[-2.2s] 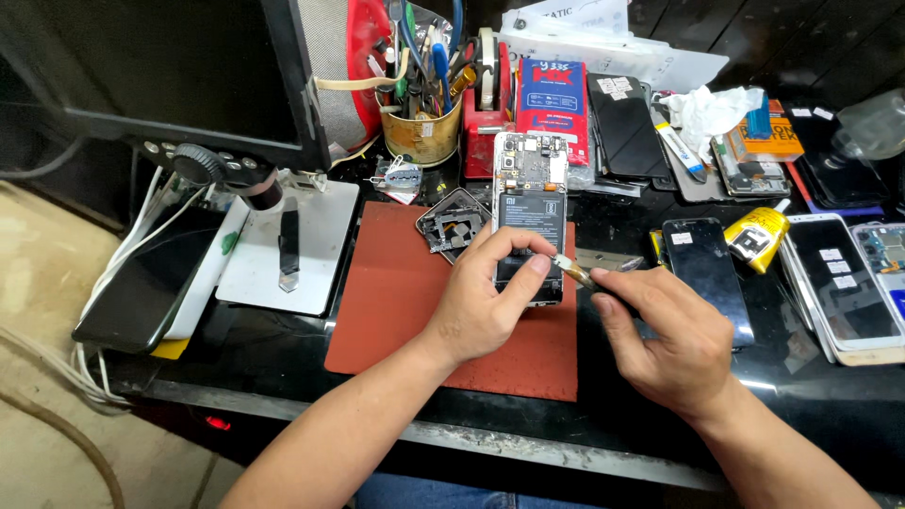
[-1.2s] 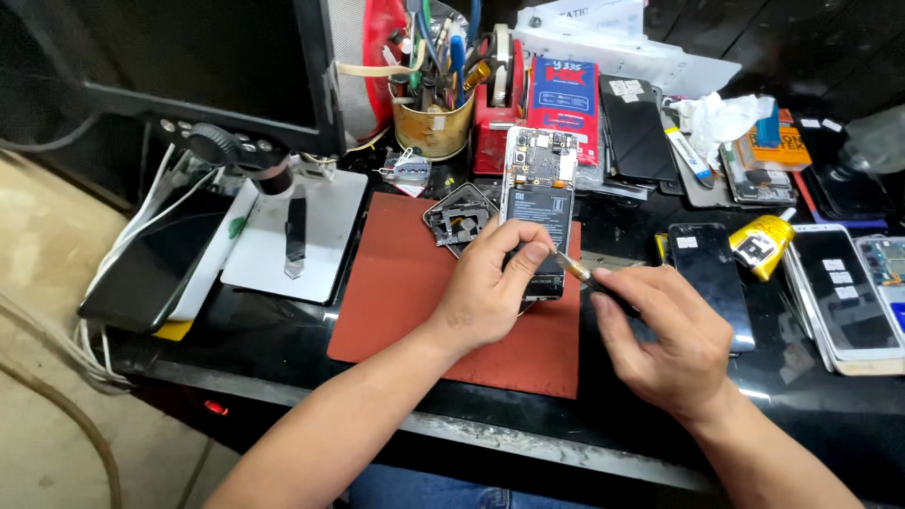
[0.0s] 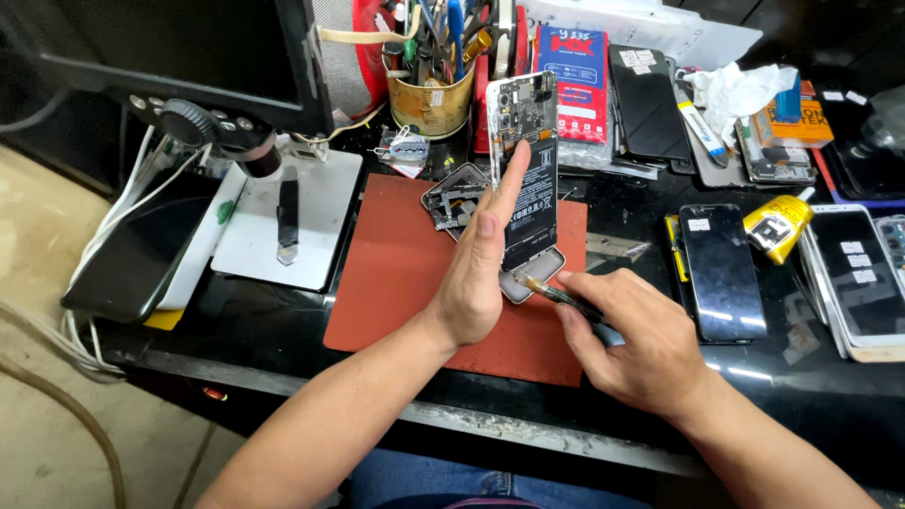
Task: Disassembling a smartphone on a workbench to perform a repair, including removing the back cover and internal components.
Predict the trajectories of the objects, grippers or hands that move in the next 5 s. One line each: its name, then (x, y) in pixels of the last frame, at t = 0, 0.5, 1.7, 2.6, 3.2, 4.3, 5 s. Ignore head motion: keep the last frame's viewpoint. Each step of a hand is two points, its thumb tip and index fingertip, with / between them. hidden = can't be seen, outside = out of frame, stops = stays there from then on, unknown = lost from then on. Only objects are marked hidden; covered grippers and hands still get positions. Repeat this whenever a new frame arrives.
opened white smartphone with exposed battery: (526, 173) (539, 168) (541, 170) (547, 198) (549, 202) (534, 180) (556, 171)
craft knife with black handle and brass collar: (566, 301) (569, 304) (569, 303) (605, 271) (606, 273) (605, 283) (581, 295)
left hand: (489, 220)/(524, 150) (510, 241)/(551, 161) (510, 241)/(552, 161) (552, 236)/(557, 234) (545, 230)/(557, 234) (509, 220)/(539, 163) (528, 245)/(563, 169)
right hand: (561, 304)/(559, 274) (552, 308)/(548, 266) (553, 308)/(547, 263) (604, 278)/(597, 257) (599, 280)/(595, 264) (596, 286)/(593, 266) (578, 290)/(569, 263)

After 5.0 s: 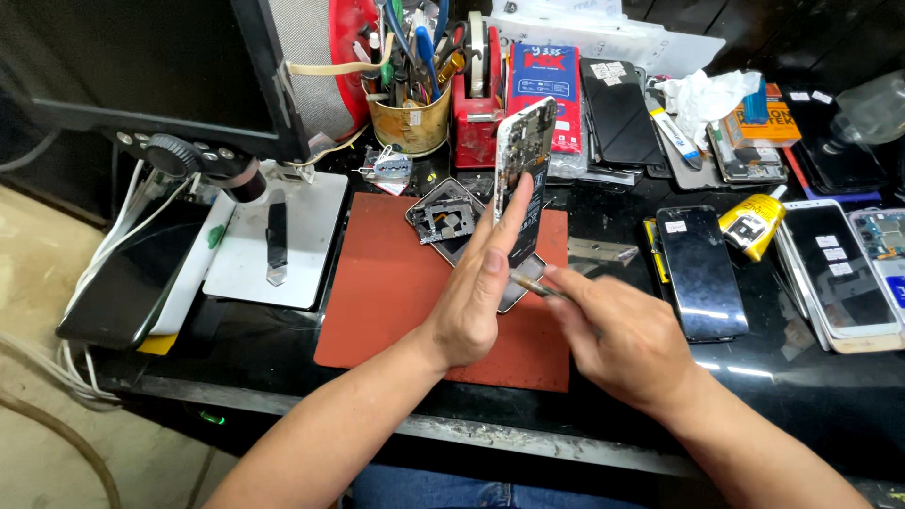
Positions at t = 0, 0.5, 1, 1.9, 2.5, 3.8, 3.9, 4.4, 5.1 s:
opened white smartphone with exposed battery: (523, 184) (524, 184) (520, 186) (520, 189) (525, 211) (513, 209) (513, 209) (509, 205) (476, 186)
craft knife with black handle and brass collar: (557, 301) (557, 303) (557, 300) (557, 301) (597, 270) (581, 279) stops
left hand: (499, 256)/(532, 181) (503, 258)/(534, 183) (503, 260)/(533, 184) (502, 255)/(530, 182) (534, 251)/(544, 232) (522, 234)/(537, 241) (521, 234)/(536, 240) (509, 228)/(533, 218) (456, 220)/(476, 163)
right hand: (554, 297)/(543, 271) (539, 307)/(534, 267) (544, 312)/(537, 267) (552, 301)/(540, 267) (587, 277)/(582, 250) (578, 282)/(572, 267) (578, 281)/(573, 266) (581, 282)/(575, 268) (577, 283)/(570, 274)

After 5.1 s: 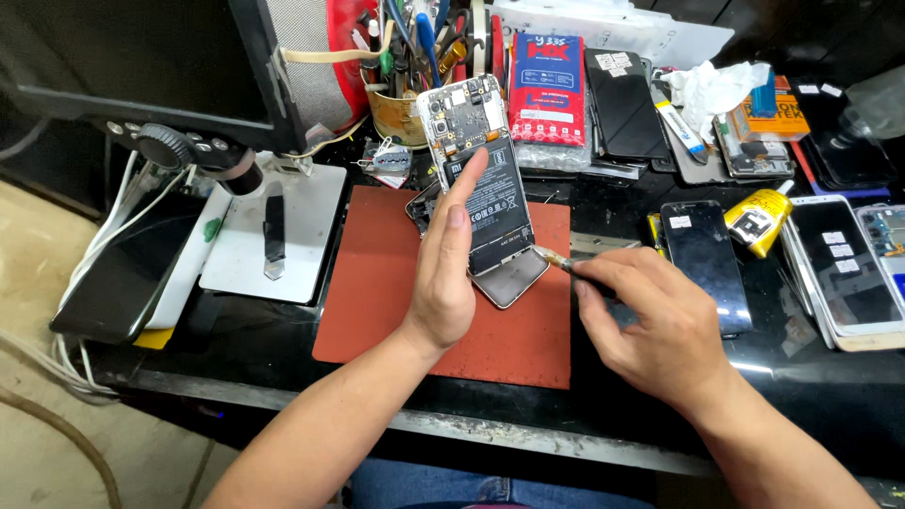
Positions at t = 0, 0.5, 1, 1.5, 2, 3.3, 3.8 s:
opened white smartphone with exposed battery: (478, 178) (482, 177) (509, 181) (509, 179) (510, 183) (478, 232) (470, 239)
craft knife with black handle and brass collar: (583, 274) (580, 275) (576, 284) (572, 281) (570, 282) (536, 245) (517, 250)
left hand: (457, 213)/(478, 154) (467, 221)/(487, 160) (493, 239)/(518, 175) (493, 238)/(511, 170) (493, 239)/(511, 172) (433, 299)/(389, 235) (344, 356)/(303, 296)
right hand: (581, 279)/(574, 269) (577, 278)/(570, 270) (563, 285)/(561, 249) (571, 285)/(561, 242) (567, 285)/(555, 251) (468, 291)/(515, 212) (460, 286)/(495, 212)

